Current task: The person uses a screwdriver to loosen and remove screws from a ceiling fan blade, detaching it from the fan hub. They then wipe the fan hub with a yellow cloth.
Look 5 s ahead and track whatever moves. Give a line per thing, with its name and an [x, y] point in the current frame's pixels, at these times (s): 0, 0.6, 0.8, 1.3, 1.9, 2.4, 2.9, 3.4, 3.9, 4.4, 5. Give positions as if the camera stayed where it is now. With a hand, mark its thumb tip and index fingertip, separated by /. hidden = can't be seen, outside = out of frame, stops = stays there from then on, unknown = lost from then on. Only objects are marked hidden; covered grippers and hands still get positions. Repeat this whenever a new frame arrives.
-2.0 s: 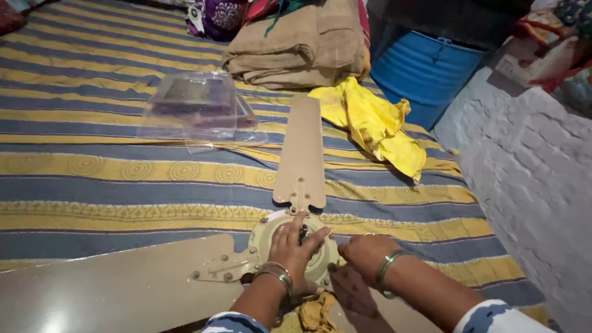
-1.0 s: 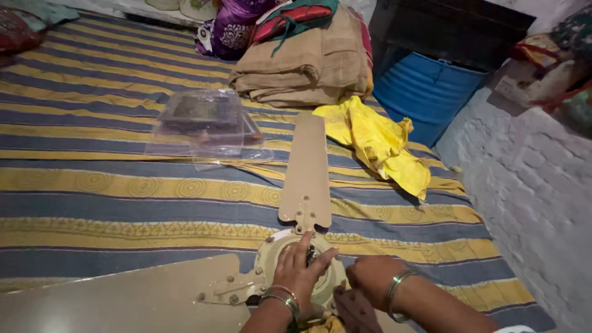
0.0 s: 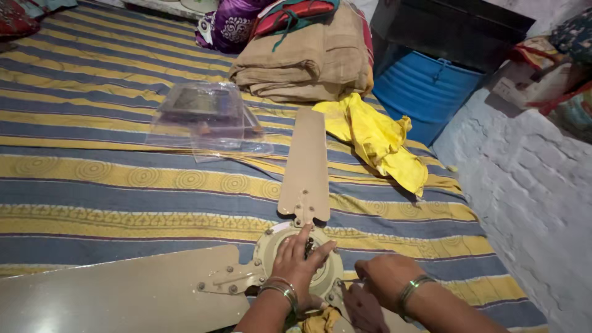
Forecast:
blue-handled screwdriver: hidden hidden hidden hidden hidden hidden hidden [349, 271] [338, 285] stops
left hand: [321, 310]/[334, 242] [323, 307]/[333, 241] [323, 306]/[333, 241] [324, 306]/[335, 241] [323, 307]/[335, 241] [323, 303]/[334, 241] [321, 302]/[334, 240] [321, 300]/[335, 241] [327, 298]/[328, 230] [327, 298]/[324, 228] [322, 293]/[323, 239]
right hand: [368, 287]/[369, 280] [358, 297]/[358, 293] [359, 298]/[358, 292] [359, 297]/[358, 292] [356, 293]/[360, 292] [354, 292]/[339, 288] [343, 299]/[335, 290] [345, 285]/[354, 281] [327, 297]/[343, 292] [332, 295]/[344, 291] [332, 295]/[347, 294]

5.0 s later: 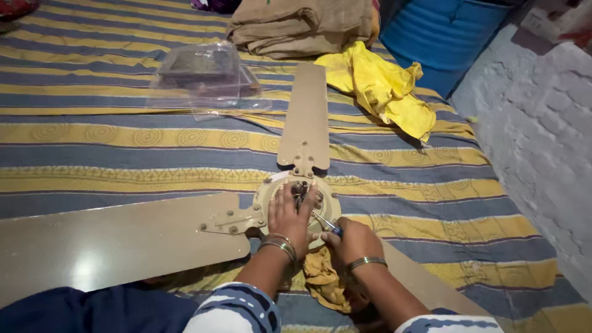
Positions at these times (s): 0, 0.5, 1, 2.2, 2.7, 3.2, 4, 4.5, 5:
blue-handled screwdriver: [332, 228] [331, 226] [331, 226] [345, 220] [353, 221] [353, 215] stops
left hand: [316, 235]/[314, 184] [316, 237]/[315, 185] [315, 237]/[313, 186] [314, 237]/[311, 185] [314, 238]/[310, 184] [316, 255]/[310, 187] stops
right hand: [324, 236]/[339, 234] [324, 237]/[340, 235] [322, 237]/[337, 234] [334, 225]/[346, 213] [356, 229]/[360, 214] [317, 231]/[332, 237] [323, 249]/[325, 237] [323, 243]/[319, 232] [322, 235]/[324, 229]

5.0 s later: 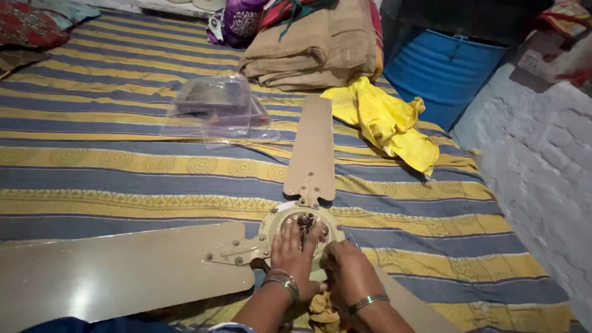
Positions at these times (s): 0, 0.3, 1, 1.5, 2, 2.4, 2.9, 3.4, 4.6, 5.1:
small metal screw: hidden [351, 238] [369, 237] [364, 234] hidden hidden hidden hidden hidden hidden
left hand: [322, 289]/[315, 221] [329, 273]/[325, 220] [347, 271]/[339, 235] [342, 272]/[336, 236] [340, 275]/[337, 233] [342, 273]/[338, 233] [342, 275]/[337, 235] [341, 272]/[341, 230] [334, 264]/[342, 224] [335, 267]/[338, 223]
right hand: [330, 267]/[332, 261] [354, 246]/[355, 237] [373, 239]/[374, 235] [366, 235]/[369, 232] [341, 253]/[351, 256] [342, 256]/[350, 252] [346, 258]/[346, 252] [344, 256]/[354, 254] [340, 256]/[340, 240] [342, 256]/[340, 251]

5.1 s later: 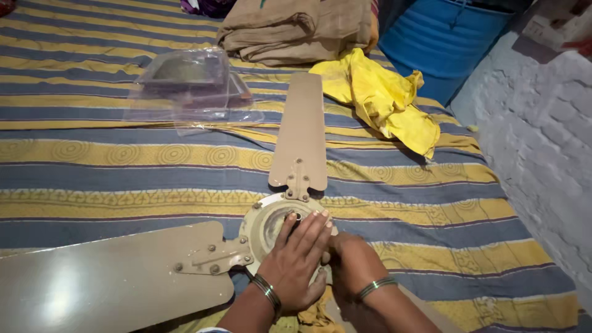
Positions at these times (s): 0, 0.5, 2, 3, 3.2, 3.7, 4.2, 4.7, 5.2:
left hand: [325, 275]/[327, 225] [326, 277]/[326, 226] [322, 274]/[325, 229] [297, 273]/[322, 240] [271, 262]/[293, 227] [234, 282]/[227, 231] stops
right hand: [332, 259]/[331, 253] [335, 258]/[340, 252] [375, 237]/[376, 237] [348, 236]/[348, 227] [332, 234]/[332, 222] [251, 256]/[256, 245] [242, 262]/[258, 248] [240, 263]/[254, 246] [243, 259]/[259, 246]

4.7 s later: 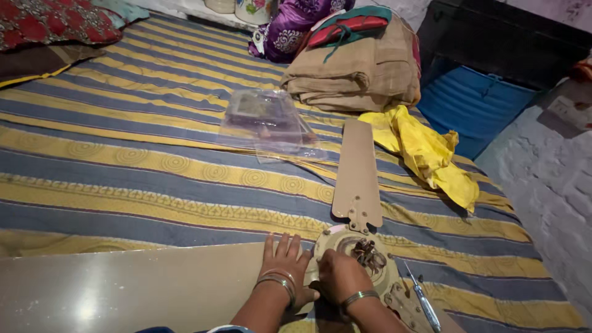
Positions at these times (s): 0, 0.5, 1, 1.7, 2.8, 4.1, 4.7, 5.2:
right hand: [315, 282]/[328, 269] [315, 280]/[329, 270] [317, 276]/[323, 267] [318, 276]/[318, 261] [315, 284]/[330, 275] [313, 278]/[321, 273] [315, 273]/[320, 266] [312, 281]/[323, 267]

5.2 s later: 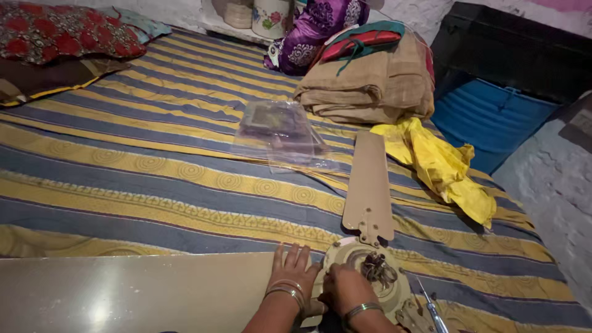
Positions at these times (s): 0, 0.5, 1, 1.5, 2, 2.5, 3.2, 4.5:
left hand: [323, 315]/[315, 265] [324, 313]/[316, 262] [325, 314]/[317, 264] [326, 312]/[317, 262] [327, 312]/[318, 262] [328, 311]/[318, 263] [333, 310]/[326, 253] [425, 326]/[418, 294]
right hand: [322, 295]/[333, 281] [324, 285]/[335, 274] [323, 300]/[334, 288] [322, 295]/[329, 287] [324, 294]/[330, 285] [348, 252]/[344, 258] [359, 258]/[355, 256] [428, 291]/[429, 288]

